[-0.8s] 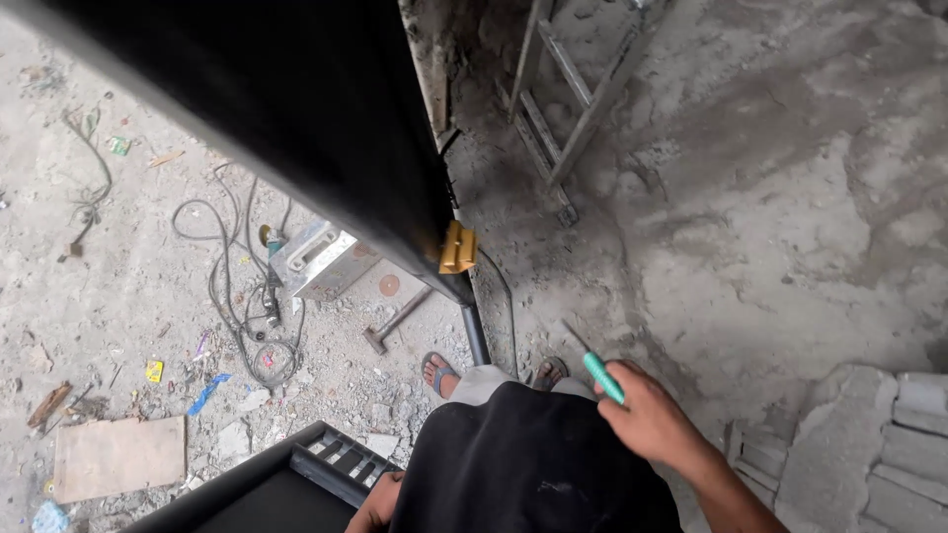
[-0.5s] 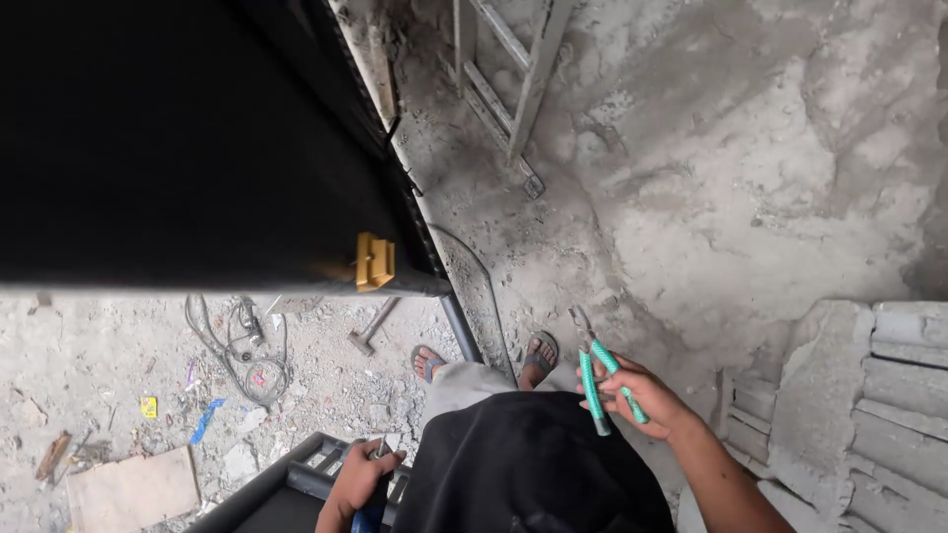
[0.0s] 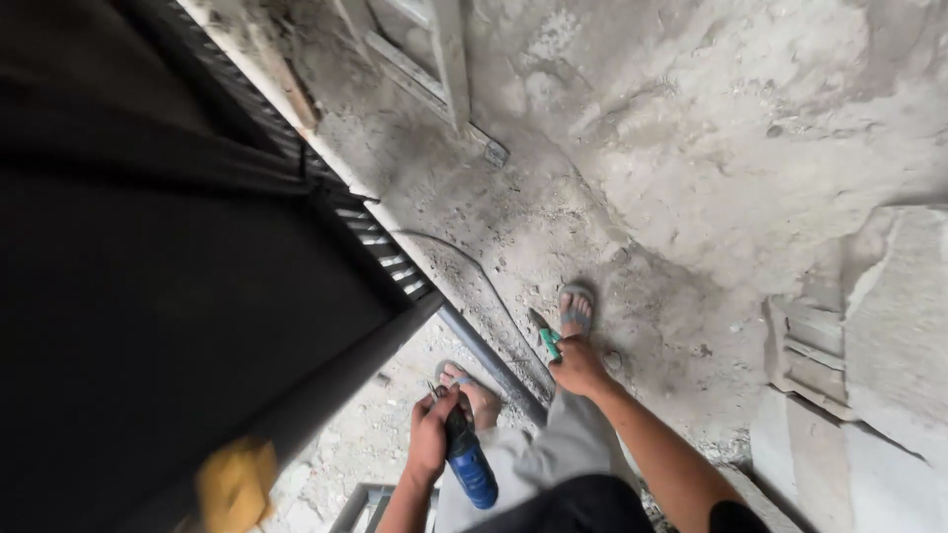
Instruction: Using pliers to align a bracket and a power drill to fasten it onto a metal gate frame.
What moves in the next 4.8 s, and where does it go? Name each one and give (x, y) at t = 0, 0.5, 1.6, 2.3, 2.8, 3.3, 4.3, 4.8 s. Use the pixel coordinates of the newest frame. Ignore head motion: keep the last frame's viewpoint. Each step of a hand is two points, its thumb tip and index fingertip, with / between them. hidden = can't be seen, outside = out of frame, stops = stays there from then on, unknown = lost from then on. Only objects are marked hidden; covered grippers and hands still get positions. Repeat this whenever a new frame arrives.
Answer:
green-handled pliers: (547, 338) (518, 281) stops
blue cordless power drill: (467, 456) (506, 312) (606, 305) (578, 252) (592, 296) (614, 361) (700, 514) (710, 514)
small metal screw: hidden hidden hidden (508, 217) hidden hidden outside outside
left hand: (458, 387)/(464, 411) (482, 276)/(491, 286) (512, 192)/(509, 196) (508, 226)/(514, 225) unknown
right hand: (553, 363)/(559, 359) (532, 315)/(523, 290) (592, 320)/(600, 319) (554, 271)/(572, 259) unknown

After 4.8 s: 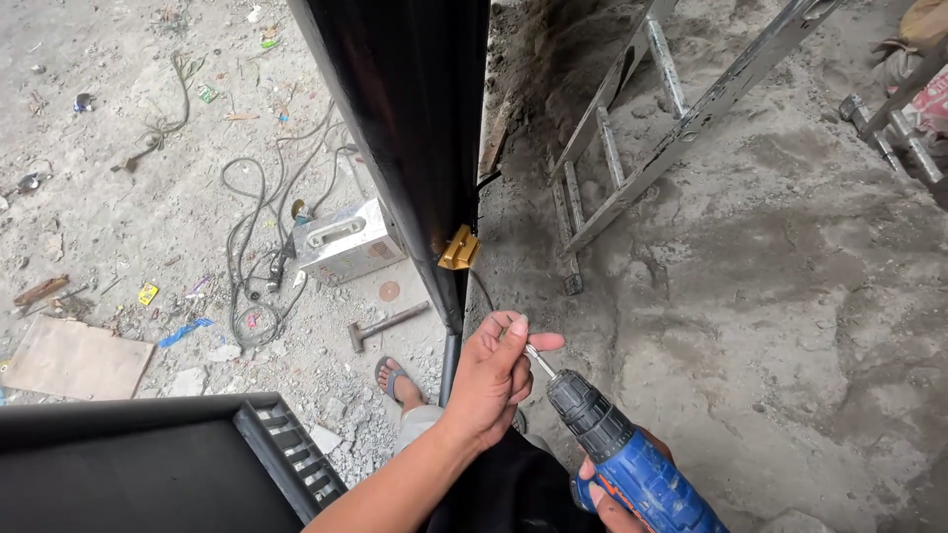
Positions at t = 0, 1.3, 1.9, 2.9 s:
blue cordless power drill: (634, 471) (668, 439) (621, 418) (536, 400)
small metal screw: (521, 342) (554, 310) (504, 291) (450, 277)
left hand: (522, 322)/(521, 333) (465, 270)/(477, 236) (434, 256)/(456, 251) (433, 263)/(454, 264)
right hand: (605, 475)/(594, 464) (605, 462)/(604, 401) (572, 434)/(568, 393) (510, 361)/(524, 409)

